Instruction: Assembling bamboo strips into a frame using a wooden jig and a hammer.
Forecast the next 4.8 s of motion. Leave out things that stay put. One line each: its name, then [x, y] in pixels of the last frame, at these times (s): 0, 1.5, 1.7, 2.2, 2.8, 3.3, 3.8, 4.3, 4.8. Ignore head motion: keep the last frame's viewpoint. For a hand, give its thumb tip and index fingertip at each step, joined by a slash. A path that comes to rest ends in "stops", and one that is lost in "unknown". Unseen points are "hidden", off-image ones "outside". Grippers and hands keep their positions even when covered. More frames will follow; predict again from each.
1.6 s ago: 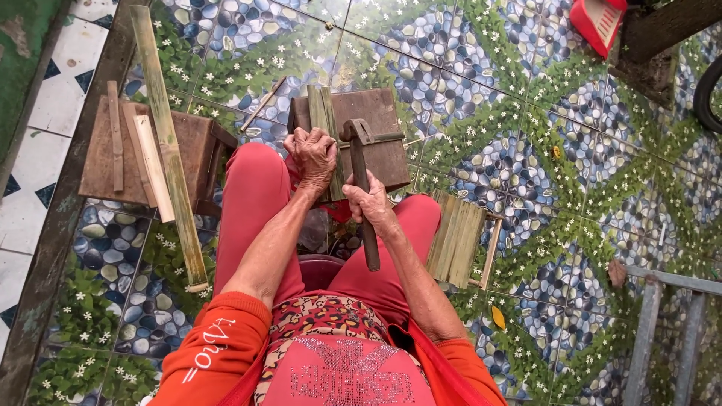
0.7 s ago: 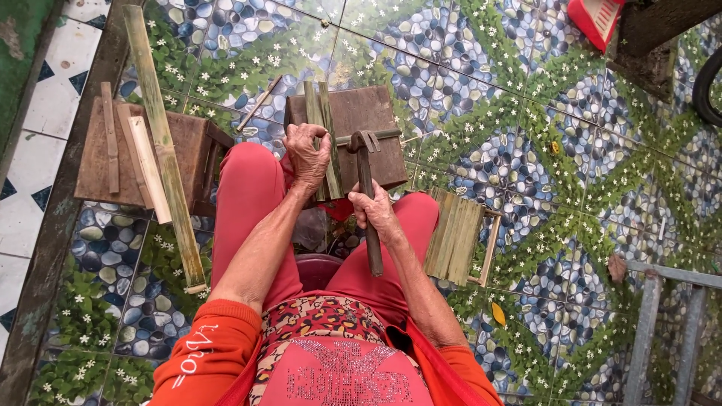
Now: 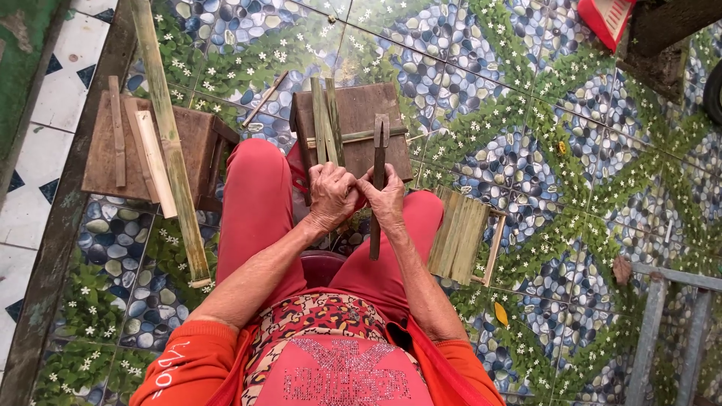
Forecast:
claw hammer: [378, 178] [379, 188] [379, 188] [382, 189] [384, 190] [367, 192] [363, 191] stops
left hand: [352, 187]/[350, 190] [341, 134]/[339, 133] [341, 134]/[338, 135] [340, 135]/[337, 137] [340, 137]/[337, 138] stops
right hand: [358, 180]/[369, 174] [360, 189]/[371, 184] [360, 189]/[370, 184] [362, 190]/[372, 186] [363, 190]/[374, 187] [346, 192]/[354, 189] [342, 190]/[350, 187] stops

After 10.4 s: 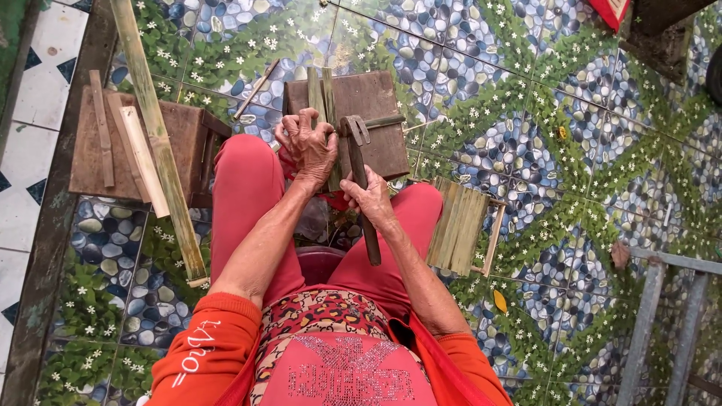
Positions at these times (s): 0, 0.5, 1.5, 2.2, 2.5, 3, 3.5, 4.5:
right hand: [341, 182]/[347, 183] [340, 181]/[346, 183] [341, 185]/[349, 183] [343, 178]/[349, 178] [347, 182]/[354, 181] [347, 183]/[353, 181] [355, 180]/[361, 180] [352, 183]/[360, 183]

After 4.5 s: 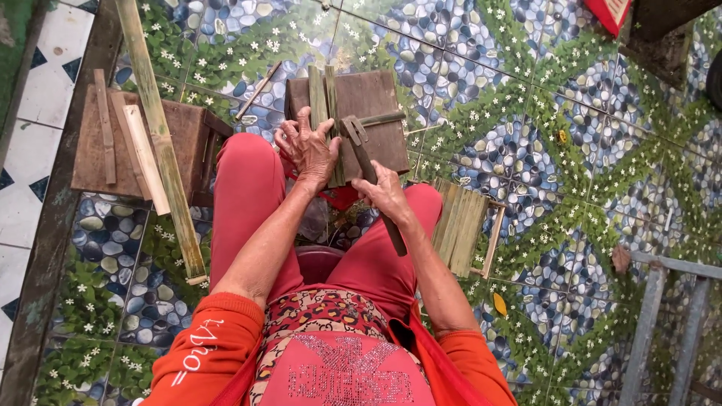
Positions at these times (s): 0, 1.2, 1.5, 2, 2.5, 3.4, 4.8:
claw hammer: [371, 177] [381, 186] [385, 186] [390, 187] stops
left hand: [337, 141]/[330, 128] [339, 143]/[334, 123] [339, 142]/[333, 122] [339, 145]/[332, 121] [337, 142]/[330, 122] [318, 153]/[304, 126] [333, 153]/[309, 141]
right hand: [351, 181]/[359, 181] [372, 171]/[367, 174] [374, 176]/[371, 180] [375, 173]/[386, 154] [336, 133]/[338, 125] [340, 150]/[350, 134] [343, 146]/[344, 146]

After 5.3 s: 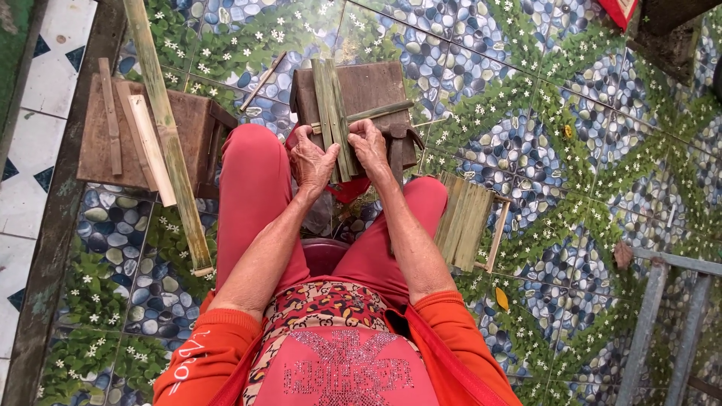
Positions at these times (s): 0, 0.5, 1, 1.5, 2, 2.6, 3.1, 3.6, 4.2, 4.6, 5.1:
left hand: [336, 147]/[313, 130] [335, 147]/[311, 129] [335, 146]/[310, 129] [335, 147]/[324, 125] [344, 154]/[330, 125] [345, 153]/[332, 129] [345, 155]/[331, 128] [345, 156]/[331, 130] [344, 160]/[332, 133] [342, 154]/[336, 133] [342, 158]/[342, 139]

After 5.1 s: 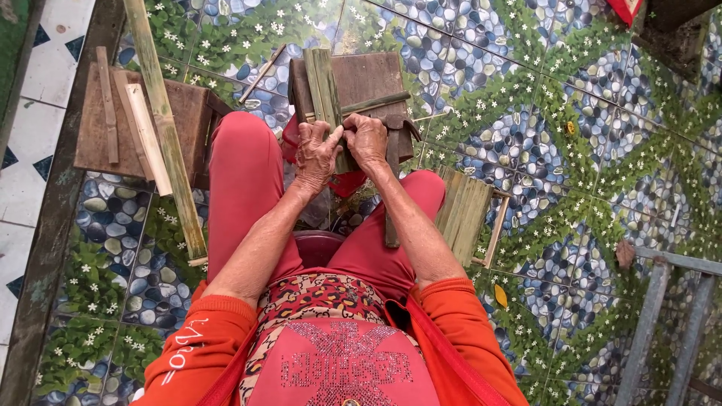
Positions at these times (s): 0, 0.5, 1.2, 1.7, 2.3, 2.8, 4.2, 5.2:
claw hammer: [393, 170] [393, 170] [381, 156] [368, 154] [378, 157] [375, 166] [374, 148] [372, 150]
left hand: [341, 149]/[341, 130] [346, 161]/[341, 128] [347, 163]/[340, 128] [345, 160]/[341, 129] [350, 162]/[339, 132] [363, 169]/[348, 140] stops
right hand: [344, 131]/[343, 125] [357, 137]/[352, 126] [370, 170]/[385, 150] [369, 166]/[371, 139] [374, 168]/[379, 140] [380, 167]/[363, 149] [375, 159]/[373, 133] [364, 163]/[371, 137]

